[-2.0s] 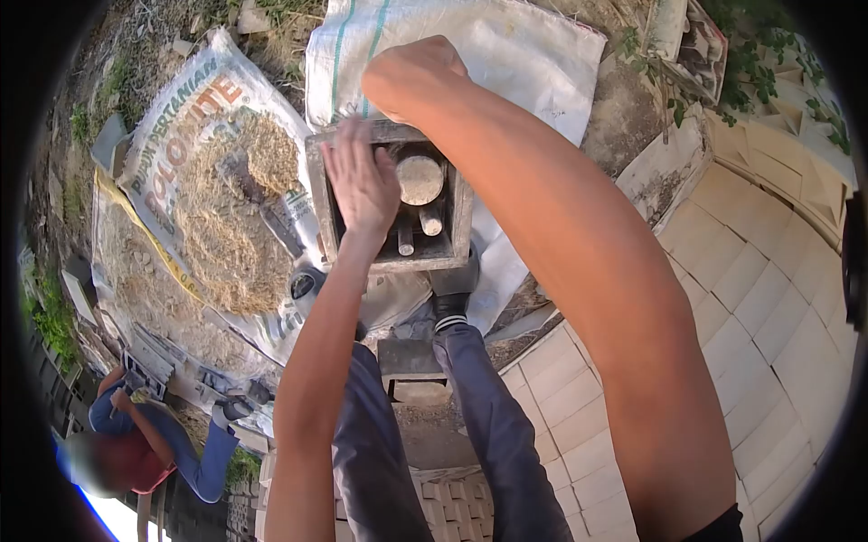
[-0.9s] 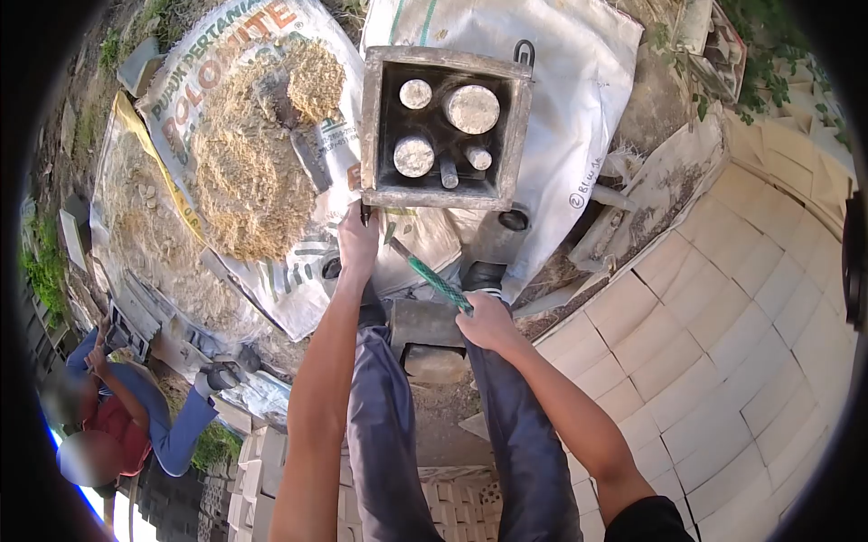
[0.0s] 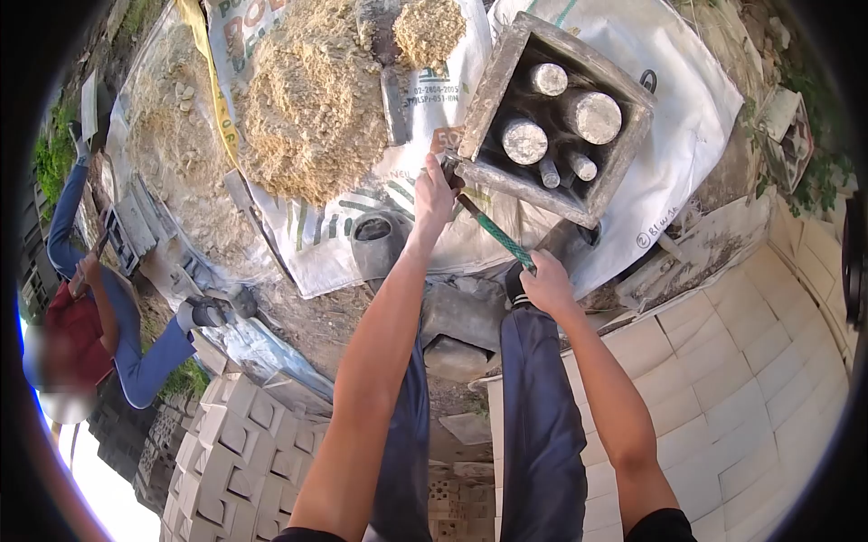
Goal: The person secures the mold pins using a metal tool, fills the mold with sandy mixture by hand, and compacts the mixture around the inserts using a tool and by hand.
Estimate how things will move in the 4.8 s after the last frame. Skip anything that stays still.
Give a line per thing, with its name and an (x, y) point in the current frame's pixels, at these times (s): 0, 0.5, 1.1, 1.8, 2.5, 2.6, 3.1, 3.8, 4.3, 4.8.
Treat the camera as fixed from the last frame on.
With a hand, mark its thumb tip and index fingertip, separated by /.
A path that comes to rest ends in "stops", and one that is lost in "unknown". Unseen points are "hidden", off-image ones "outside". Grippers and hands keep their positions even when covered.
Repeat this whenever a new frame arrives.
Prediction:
green-handled metal tool: (511, 247) (514, 246) (516, 250) (500, 259) (449, 229) (448, 232) (445, 213) (484, 211) (480, 205) (477, 204)
U-shaped metal pin: (448, 172) (446, 170) (449, 167) (444, 179) (446, 172) (445, 171) (442, 179) (439, 190) stops
left hand: (432, 153)/(453, 187) (470, 189)/(466, 196) (445, 177)/(456, 180) (415, 169)/(432, 174) (427, 184)/(435, 186) (429, 180)/(433, 183) (496, 128)/(469, 106) (495, 125)/(470, 110) (493, 121)/(468, 104) (491, 119)/(466, 98)
right hand: (526, 272)/(531, 259) (527, 273)/(531, 266) (530, 279)/(534, 270) (522, 294)/(522, 269) (440, 248)/(454, 250) (431, 270)/(453, 256) (446, 255)/(455, 243) (499, 229)/(509, 208) (487, 215)/(503, 189) (489, 209)/(497, 187)

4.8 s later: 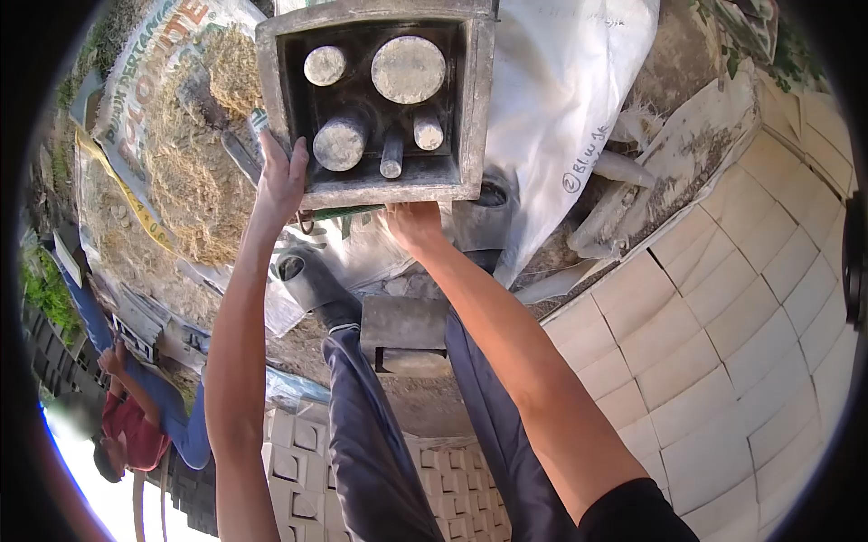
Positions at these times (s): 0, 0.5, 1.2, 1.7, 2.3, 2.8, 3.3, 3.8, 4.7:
green-handled metal tool: (366, 209) (379, 233) (491, 171) (488, 171) (454, 269) (359, 305) (162, 295) (193, 244) (207, 241)
U-shaped metal pin: (305, 222) (305, 222) (305, 222) (305, 222) (302, 204) (302, 208) (306, 216) stops
left hand: (300, 139)/(278, 129) (299, 146)/(282, 140) (283, 132)/(283, 135) (287, 133)/(285, 141) (298, 215)/(312, 209) (291, 218)/(312, 212) (231, 261)/(198, 239) (228, 219)/(225, 214) (186, 214)/(202, 201)
right hand: (379, 209)/(384, 181) (402, 240)/(415, 226) (467, 194)/(467, 208) (490, 192)/(494, 211) (454, 287)/(460, 297) (384, 332)/(398, 300) (181, 272)/(188, 247) (169, 256)/(175, 222) (199, 226)/(187, 201)

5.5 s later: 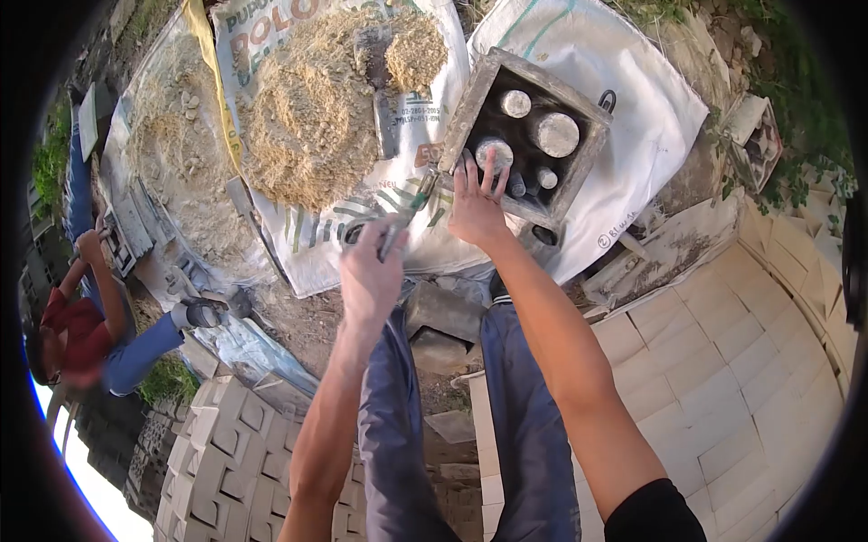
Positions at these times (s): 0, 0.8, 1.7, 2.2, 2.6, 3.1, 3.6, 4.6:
green-handled metal tool: (410, 213) (428, 212) (556, 283) (598, 175) (594, 169) stops
left hand: (397, 235)/(391, 222) (445, 223)/(448, 241) (533, 334)/(527, 319) (507, 186)/(535, 175) (516, 175)/(531, 162) (520, 180)/(537, 164) (515, 177)/(531, 162) (509, 129)/(497, 95)
right hand: (455, 214)/(463, 164) (458, 213)/(460, 170) (552, 277)/(539, 285) (607, 183)/(611, 176) (573, 230)/(569, 222) (539, 225)/(544, 203) (519, 215)/(521, 203) (574, 138)/(606, 120)

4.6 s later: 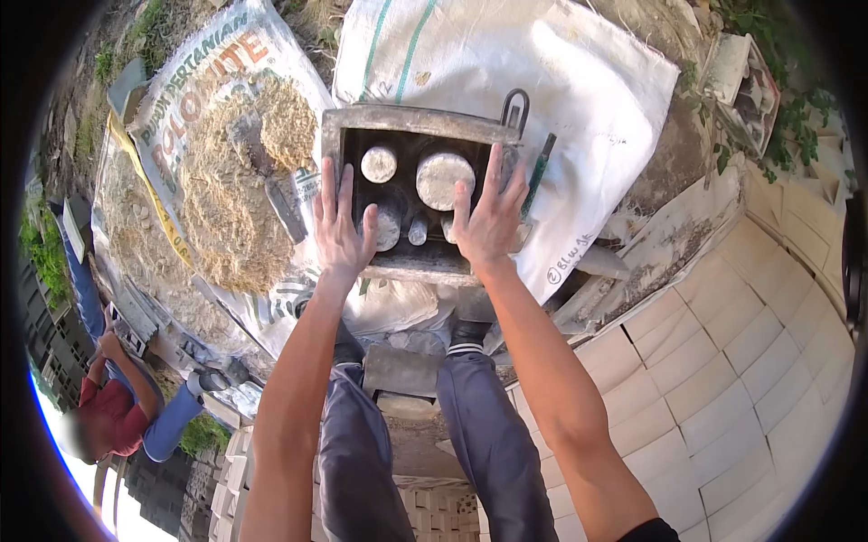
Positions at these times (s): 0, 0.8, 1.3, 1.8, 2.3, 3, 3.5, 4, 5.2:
green-handled metal tool: (534, 183) (534, 183) (534, 183) (534, 183) (534, 183) (534, 183) (534, 183) (535, 176) (559, 107)
left hand: (372, 203)/(349, 165) (367, 216)/(364, 207) (367, 210)/(368, 212) (367, 213)/(366, 215) (393, 256)/(387, 205) (369, 252)/(350, 211) (310, 194)/(316, 179) (467, 106)/(464, 90) (504, 79)/(502, 82)
right hand: (463, 183)/(500, 145) (476, 185)/(500, 146) (478, 187)/(502, 148) (547, 200)/(550, 173) (520, 233)/(515, 225) (496, 230)/(487, 221) (490, 233)/(485, 224) (525, 183)/(545, 174) (544, 124)/(561, 118)

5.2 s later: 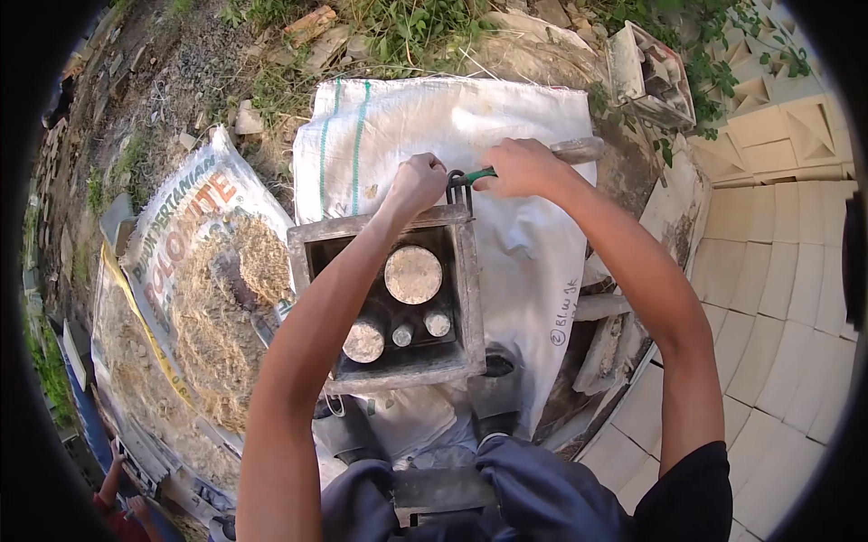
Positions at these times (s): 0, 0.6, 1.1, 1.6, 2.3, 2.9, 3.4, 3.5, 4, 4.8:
green-handled metal tool: (494, 171) (495, 176) (494, 177) (507, 192) (516, 221) (517, 229) stops
left hand: (437, 165)/(439, 171) (454, 174)/(450, 175) (454, 172)/(450, 171) (455, 171)/(453, 167) (383, 193)/(386, 175) (318, 264)/(306, 235) (333, 314)/(313, 289) (333, 322)/(310, 298) (331, 325)/(315, 306) (368, 365)/(368, 311)
right hand: (485, 190)/(499, 179) (471, 191)/(502, 179) (469, 191)/(498, 178) (481, 193)/(515, 202) (504, 200)/(512, 203) (454, 199)/(447, 197) (420, 305)/(474, 243) (418, 306)/(479, 243) (471, 272)/(451, 273) (439, 337)/(430, 321)

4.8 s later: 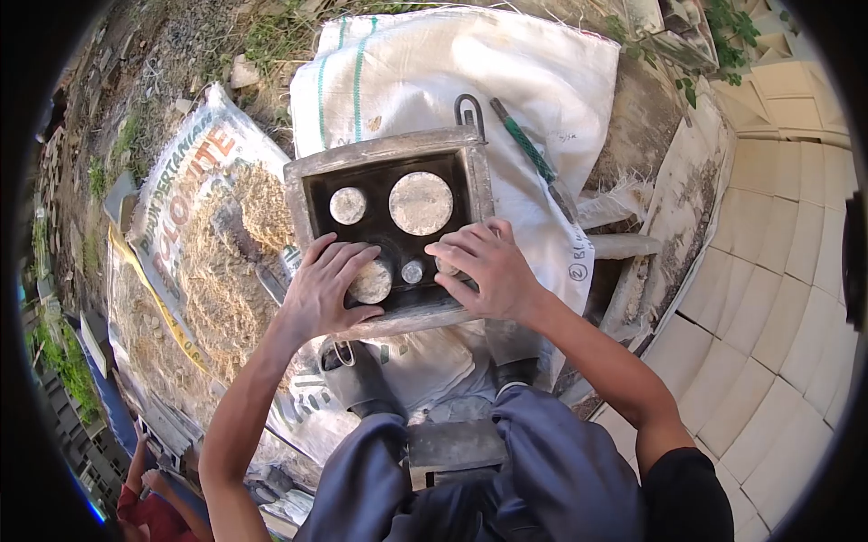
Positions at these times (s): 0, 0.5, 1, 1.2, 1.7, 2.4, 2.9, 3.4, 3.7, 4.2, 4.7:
small metal trowel: (255, 262) (255, 262) (255, 262) (255, 262) (255, 262) (254, 269) (224, 264) (240, 271) (262, 307) (244, 313) (238, 313)
left hand: (375, 307)/(372, 246) (368, 307)/(370, 250) (367, 307)/(372, 252) (386, 301)/(388, 251) (412, 304)/(409, 258) (266, 350)/(223, 357) (233, 348)/(204, 329) (206, 325)/(194, 326) (198, 329)/(209, 324) (199, 342)/(210, 326) (175, 356)/(189, 331)
right hand: (450, 271)/(439, 253) (455, 275)/(441, 252) (449, 270)/(441, 248) (455, 272)/(438, 243) (457, 274)/(454, 247) (274, 316)/(274, 298) (235, 306)/(243, 279) (239, 301)/(255, 292) (259, 327)/(269, 323) (249, 340)/(259, 330) (247, 342)/(252, 334)

